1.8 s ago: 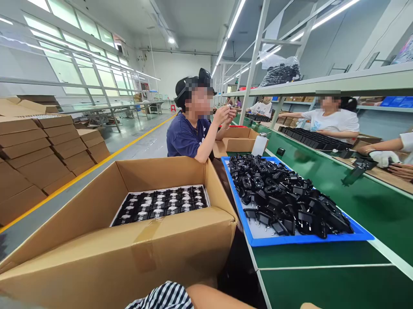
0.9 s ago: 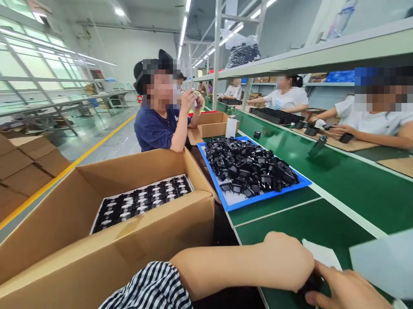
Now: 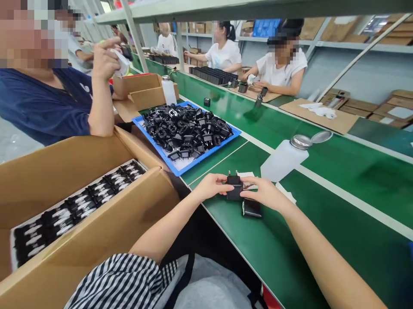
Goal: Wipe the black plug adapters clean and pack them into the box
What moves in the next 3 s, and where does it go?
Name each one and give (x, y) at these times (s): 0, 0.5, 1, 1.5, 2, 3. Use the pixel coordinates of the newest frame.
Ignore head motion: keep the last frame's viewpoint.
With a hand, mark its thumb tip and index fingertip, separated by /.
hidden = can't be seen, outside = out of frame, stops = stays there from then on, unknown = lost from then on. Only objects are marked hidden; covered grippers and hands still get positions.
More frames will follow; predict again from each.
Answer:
black plug adapter: (234, 186) (235, 189) (234, 190) (214, 158) (216, 160) (216, 160)
crumpled white wipe: hidden hidden hidden (300, 165) (276, 191) (261, 186)
left hand: (234, 188)/(234, 182) (233, 184)/(232, 184) (233, 187)/(234, 183) (216, 164)/(215, 156) (236, 201)/(233, 179) (215, 191)/(217, 175)
right hand: (241, 192)/(236, 180) (233, 202)/(241, 182) (231, 196)/(243, 189) (300, 164)/(296, 165) (270, 204)/(264, 192) (255, 190)/(251, 182)

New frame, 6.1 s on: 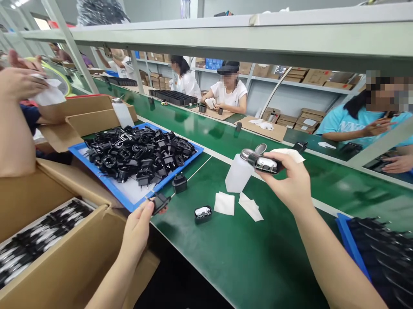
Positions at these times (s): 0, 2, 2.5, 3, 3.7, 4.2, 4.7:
black adapter housing with white filling: (267, 165) (204, 207) (200, 211) (205, 205) (205, 202) (209, 198) (209, 198)
black adapter plug cap: hidden (200, 208) (195, 212) (201, 206) (202, 202) (206, 198) hidden

